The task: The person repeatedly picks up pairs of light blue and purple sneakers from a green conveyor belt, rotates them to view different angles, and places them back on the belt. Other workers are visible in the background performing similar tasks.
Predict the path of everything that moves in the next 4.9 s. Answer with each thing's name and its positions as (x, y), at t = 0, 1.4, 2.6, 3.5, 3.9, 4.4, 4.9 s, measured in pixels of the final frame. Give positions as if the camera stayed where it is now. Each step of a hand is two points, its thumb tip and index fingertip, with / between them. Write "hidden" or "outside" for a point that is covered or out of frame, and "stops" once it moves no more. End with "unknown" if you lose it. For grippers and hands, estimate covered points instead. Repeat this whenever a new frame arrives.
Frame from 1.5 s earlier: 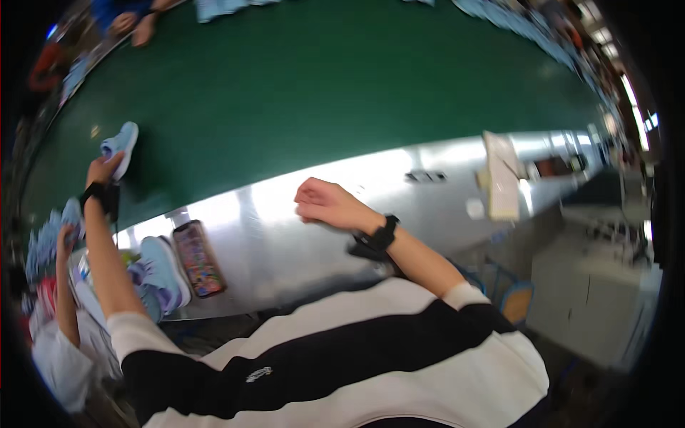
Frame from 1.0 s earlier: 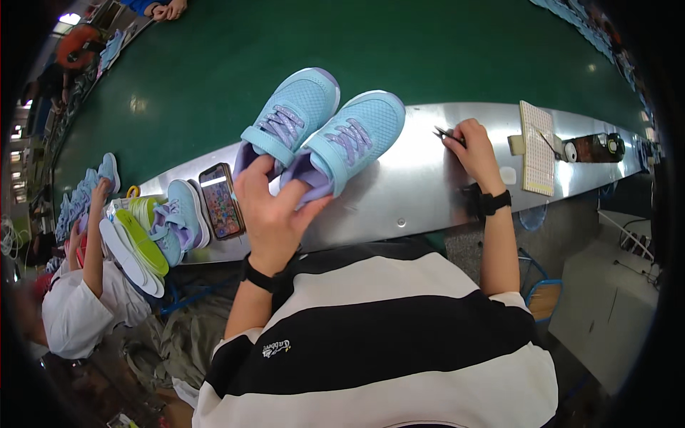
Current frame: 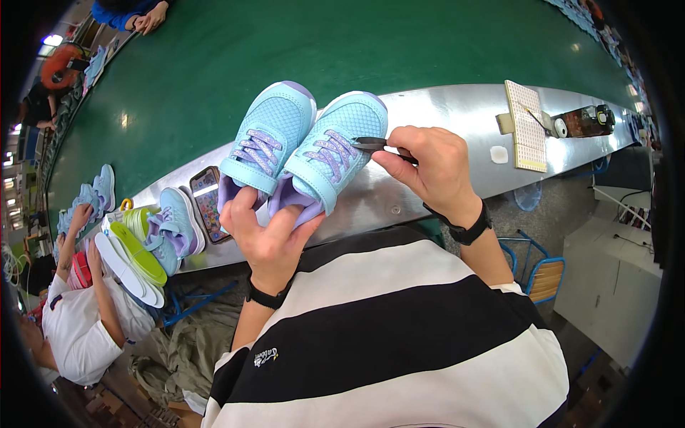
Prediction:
black thread snips: (383, 148) (448, 131) stops
light blue and purple sneaker: (267, 144) (314, 162) (313, 162) (300, 134) (311, 159) (320, 147) (318, 111)
light blue and purple sneaker: (330, 153) (360, 160) (347, 148) (339, 123) (356, 141) (344, 136) (282, 59)
left hand: (318, 218)/(295, 213) (299, 187)/(285, 175) (313, 198)/(289, 164) (258, 153)/(284, 135) (255, 169)/(272, 143) (300, 173)/(295, 152) (274, 192)/(279, 186)
right hand: (373, 159)/(390, 141) (396, 164)/(413, 132) (365, 178)/(360, 134) (368, 116)/(345, 113) (379, 139)/(363, 107) (349, 177)/(328, 172) (294, 87)/(301, 76)

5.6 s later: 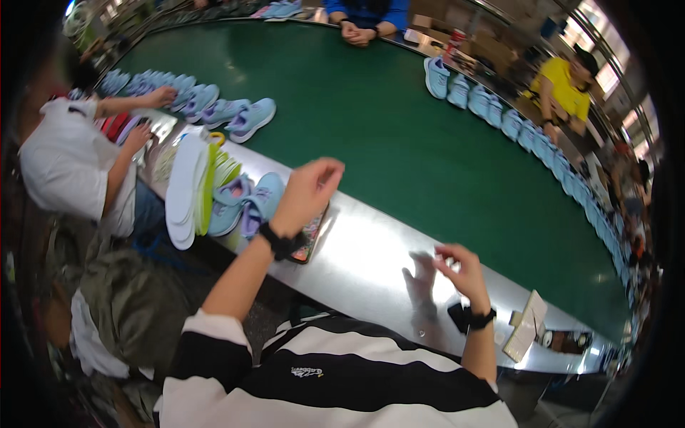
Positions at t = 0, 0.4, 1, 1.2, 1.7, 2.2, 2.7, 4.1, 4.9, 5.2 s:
light blue and purple sneaker: (225, 112) (238, 114) (330, 137) (398, 269) (392, 264) (397, 256) (386, 267) (406, 242) (471, 102) (471, 102)
light blue and purple sneaker: (252, 120) (260, 120) (348, 144) (433, 270) (438, 281) (440, 271) (422, 280) (403, 282) (486, 107) (486, 107)
left hand: (335, 177)/(337, 171) (255, 131)/(229, 98) (342, 154)/(319, 126) (377, 275)/(368, 235) (375, 263)/(381, 254) (377, 252)/(386, 231) (375, 264)/(375, 237) (356, 299)/(359, 300) (358, 342)/(375, 339) (367, 338)/(375, 333)
right hand: (433, 264)/(437, 250) (427, 305)/(441, 285) (417, 285)/(424, 270) (421, 288)/(440, 274) (433, 296)/(433, 277) (439, 295)/(457, 265) (431, 294)/(445, 270) (425, 269)/(426, 264) (457, 162)/(460, 150) (398, 320)/(395, 316)

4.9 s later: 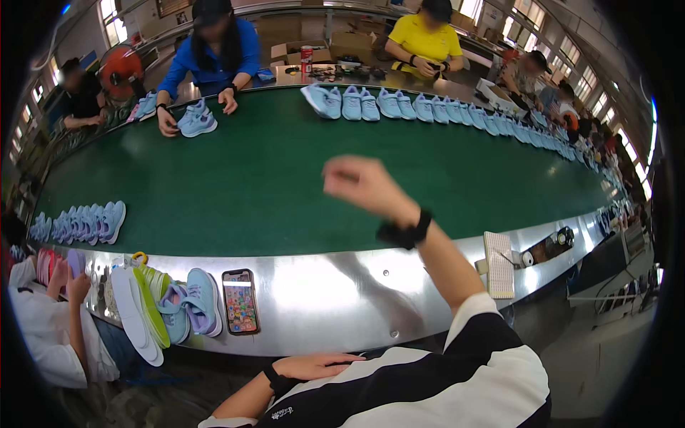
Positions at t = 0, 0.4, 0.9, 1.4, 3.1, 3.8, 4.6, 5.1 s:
left hand: (344, 370)/(359, 359) (349, 363)/(354, 354) (333, 375)/(333, 377) (323, 360)/(325, 358) (311, 369)/(312, 363) (339, 263)/(339, 261) stops
right hand: (332, 178)/(331, 165) (364, 335)/(362, 332) (373, 371)/(374, 373) (362, 357)/(366, 356) (442, 350)/(439, 348) (347, 265)/(344, 264) (352, 260)/(348, 259) (351, 259)/(348, 258)

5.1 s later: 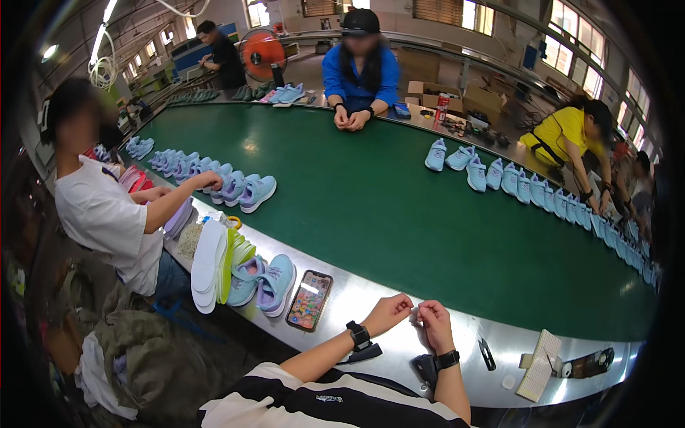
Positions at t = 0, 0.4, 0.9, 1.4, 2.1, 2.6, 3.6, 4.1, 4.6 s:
light blue and purple sneaker: hidden hidden hidden hidden hidden hidden (238, 191) (249, 181) (282, 185)
light blue and purple sneaker: hidden hidden hidden hidden hidden hidden (252, 200) (261, 194) (292, 194)
left hand: (409, 310)/(410, 308) (408, 309)/(408, 307) (399, 307)/(400, 306) (398, 307)/(399, 305) (399, 307)/(401, 306) (397, 306)/(399, 305) (411, 296)/(414, 294) (257, 201)/(249, 174) (288, 199)/(281, 174)

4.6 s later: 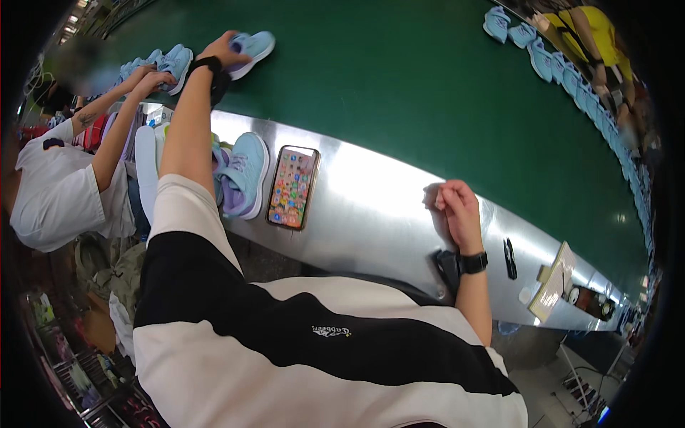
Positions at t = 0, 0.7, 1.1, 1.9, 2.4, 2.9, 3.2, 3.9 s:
light blue and purple sneaker: (236, 46) (426, 234) (424, 204) (408, 224) (425, 192) (406, 195) (412, 192) (446, 70)
light blue and purple sneaker: (253, 52) (456, 241) (467, 224) (454, 237) (462, 204) (445, 205) (455, 199) (477, 66)
left hand: (249, 61)/(235, 34) (400, 253)/(398, 223) (393, 222)/(401, 196) (388, 227)/(382, 192) (393, 184)/(419, 186) (386, 198)/(383, 177) (382, 213)/(389, 197) (366, 212)/(373, 206)
right hand: (445, 190)/(440, 186) (452, 261)/(469, 240) (462, 245)/(460, 217) (445, 258)/(477, 222) (479, 214)/(457, 204) (456, 229)/(471, 205) (438, 245)/(428, 237) (485, 50)/(492, 58)

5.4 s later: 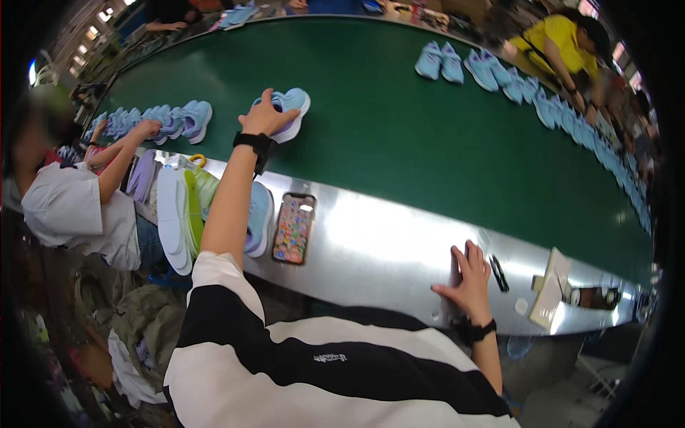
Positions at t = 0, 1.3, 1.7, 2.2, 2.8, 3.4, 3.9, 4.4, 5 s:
light blue and purple sneaker: (271, 105) (410, 237) (400, 253) (405, 234) (402, 232) (395, 240) (389, 232) (413, 260) (440, 62)
light blue and purple sneaker: (291, 113) (466, 251) (442, 260) (446, 243) (454, 242) (443, 245) (424, 238) (431, 212) (460, 71)
left hand: (297, 114)/(268, 90) (384, 260)/(375, 219) (384, 272)/(384, 238) (371, 225)/(394, 226) (366, 231)/(391, 218) (358, 239)/(385, 235) (372, 256)/(372, 224) (356, 264)/(356, 256) (350, 245)/(350, 232)
right hand: (434, 291)/(456, 251) (452, 276)/(474, 242) (434, 280)/(450, 249) (462, 242)/(440, 229) (467, 247)/(451, 225) (461, 249)/(444, 233) (413, 265)/(401, 255) (432, 241)/(439, 230) (463, 105)/(465, 93)

